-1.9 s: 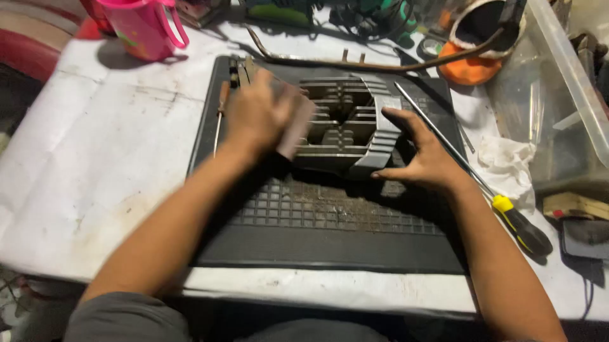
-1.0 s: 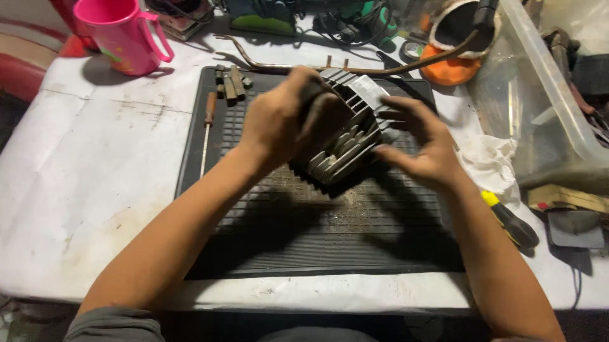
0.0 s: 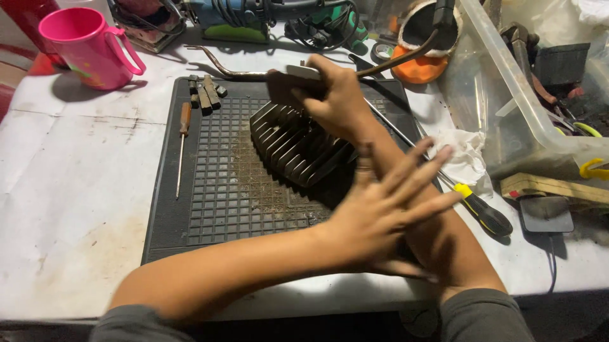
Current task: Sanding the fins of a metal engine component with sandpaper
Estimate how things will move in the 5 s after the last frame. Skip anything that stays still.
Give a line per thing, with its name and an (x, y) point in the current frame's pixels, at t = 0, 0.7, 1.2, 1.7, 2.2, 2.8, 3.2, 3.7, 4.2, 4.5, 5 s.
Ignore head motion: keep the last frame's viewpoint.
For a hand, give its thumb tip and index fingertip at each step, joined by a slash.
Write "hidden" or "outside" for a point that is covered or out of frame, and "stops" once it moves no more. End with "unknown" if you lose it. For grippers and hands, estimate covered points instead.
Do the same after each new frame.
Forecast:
finned metal cylinder head: (303, 143) (305, 136) (301, 130) (300, 130) (307, 133) (306, 135) (300, 124) (300, 124) (300, 124) (300, 124) (307, 134)
folded brown sandpaper with metal backing plate: (293, 87) (351, 114) (306, 143) (305, 177) (381, 126) (378, 131) (329, 170) (323, 182) (319, 174) (338, 156) (387, 122)
left hand: (435, 286)/(464, 192) (281, 161)/(256, 123) (262, 141)/(248, 121) (269, 149)/(253, 119) (287, 190)/(300, 136) (291, 190)/(301, 133) (323, 173)/(309, 150) (322, 184)/(318, 172) (318, 169)/(308, 167) (298, 143)/(296, 129) (299, 193)/(292, 127)
right hand: (297, 95)/(304, 80) (356, 116)/(371, 106) (334, 173)/(302, 143) (307, 205)/(294, 189) (393, 126)/(397, 107) (385, 134)/(383, 121) (348, 177)/(344, 153) (362, 156)/(333, 167) (346, 160)/(334, 171) (347, 152)/(354, 149) (391, 118)/(400, 114)

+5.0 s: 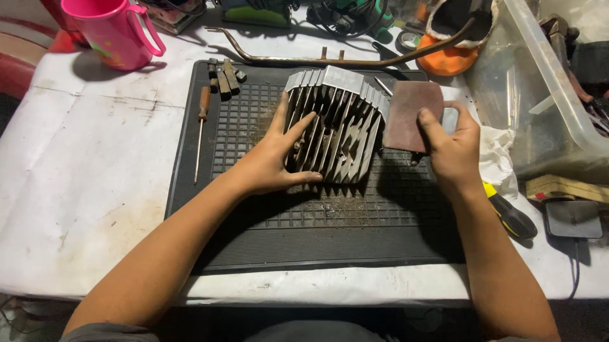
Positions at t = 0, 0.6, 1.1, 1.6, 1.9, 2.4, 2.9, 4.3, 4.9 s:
finned metal cylinder head: (333, 124) (328, 123) (321, 123) (321, 122) (323, 123) (323, 121) (325, 123) stops
folded brown sandpaper with metal backing plate: (414, 116) (370, 115) (358, 111) (356, 102) (353, 104) (357, 103) stops
left hand: (319, 184)/(315, 116) (338, 179)/(318, 123) (337, 178)/(317, 123) (336, 178)/(315, 123) (338, 179)/(316, 124) (337, 177)/(317, 122) (337, 178)/(317, 124) (309, 77)/(313, 69) (310, 76)/(313, 68)
right hand: (419, 112)/(429, 108) (374, 109)/(380, 85) (363, 100)/(355, 76) (359, 105)/(348, 88) (361, 106)/(349, 92) (361, 106)/(351, 93) (376, 100)/(361, 91) (366, 107)/(354, 98) (376, 93)/(363, 85)

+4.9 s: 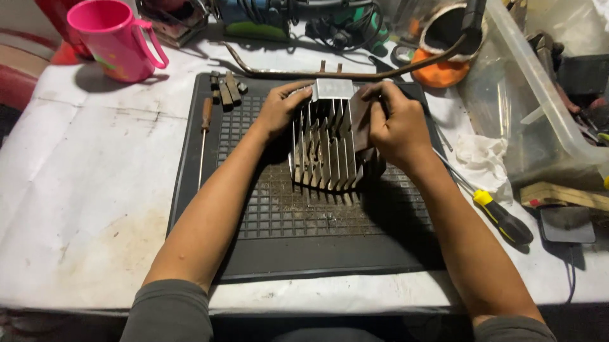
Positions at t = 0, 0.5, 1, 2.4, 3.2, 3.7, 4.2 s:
folded brown sandpaper with metal backing plate: (362, 119) (359, 115) (359, 121) (358, 116) (310, 108) (330, 127) (335, 132)
left hand: (311, 90)/(314, 82) (311, 88)/(314, 81) (311, 90)/(314, 82) (299, 104)/(297, 86) (328, 97)/(325, 99) (340, 110)/(326, 123) (351, 106)/(325, 126)
right hand: (377, 105)/(365, 98) (366, 117)/(353, 111) (370, 109)/(357, 104) (358, 118)/(361, 94) (345, 118)/(353, 96) (330, 168)/(337, 92) (360, 108)/(370, 103)

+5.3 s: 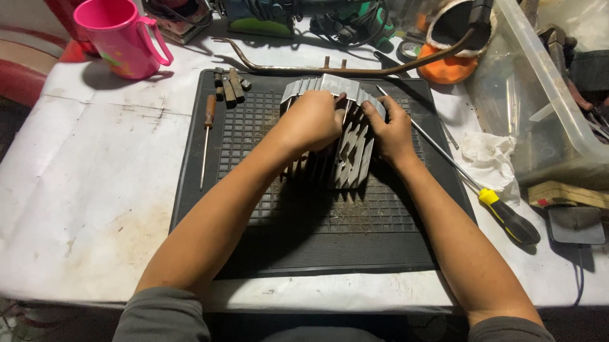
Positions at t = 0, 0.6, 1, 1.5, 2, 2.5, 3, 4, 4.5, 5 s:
folded brown sandpaper with metal backing plate: (340, 119) (334, 126) (333, 127) (338, 122) (338, 120) (333, 123) (327, 144) (325, 143) (332, 152) (329, 148)
left hand: (341, 115)/(328, 120) (340, 111)/(324, 124) (337, 109)/(322, 123) (342, 105)/(324, 124) (344, 105)/(325, 120) (336, 102)/(318, 120) (325, 122)/(308, 146) (326, 126)/(303, 151) (338, 137)/(318, 159) (333, 138)/(316, 157)

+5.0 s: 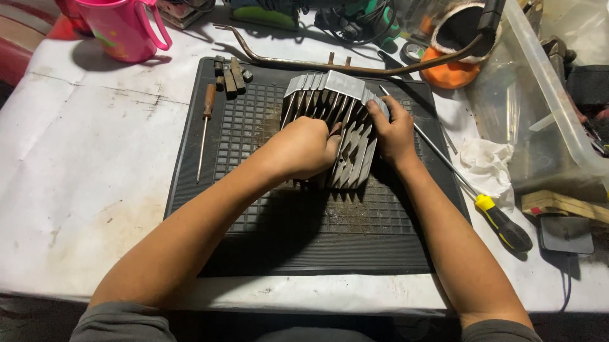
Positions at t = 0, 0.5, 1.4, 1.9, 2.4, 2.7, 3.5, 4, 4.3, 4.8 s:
finned metal cylinder head: (333, 129) (333, 129) (332, 130) (332, 130) (331, 128) (332, 129) (332, 130) (334, 130) (332, 129) (321, 94)
folded brown sandpaper with metal backing plate: (334, 147) (329, 153) (336, 154) (328, 151) (334, 150) (333, 146) (330, 150) (335, 141) (334, 136) (321, 106)
left hand: (338, 137)/(319, 155) (337, 134)/(318, 154) (342, 132)/(320, 149) (340, 143)/(319, 158) (345, 139)/(326, 152) (340, 136)/(324, 149) (339, 132)/(316, 155) (345, 143)/(320, 155) (335, 138)/(319, 144) (323, 87)/(308, 93)
right hand: (369, 101)/(371, 107) (369, 102)/(371, 107) (368, 102)/(373, 102) (368, 102)/(371, 104) (369, 100)/(372, 102) (367, 103)/(371, 105) (367, 103)/(370, 107) (339, 174)/(355, 96) (341, 197)/(355, 106) (319, 154)/(340, 83)

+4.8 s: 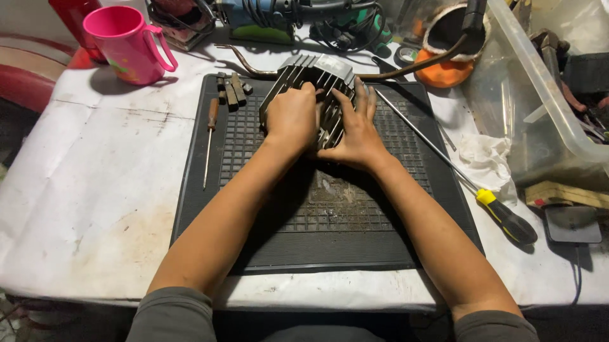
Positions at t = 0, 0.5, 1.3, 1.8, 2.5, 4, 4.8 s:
left hand: (317, 96)/(304, 103) (309, 87)/(302, 100) (320, 88)/(310, 101) (318, 85)/(309, 97) (318, 83)/(308, 94) (319, 85)/(305, 99) (320, 92)/(305, 104)

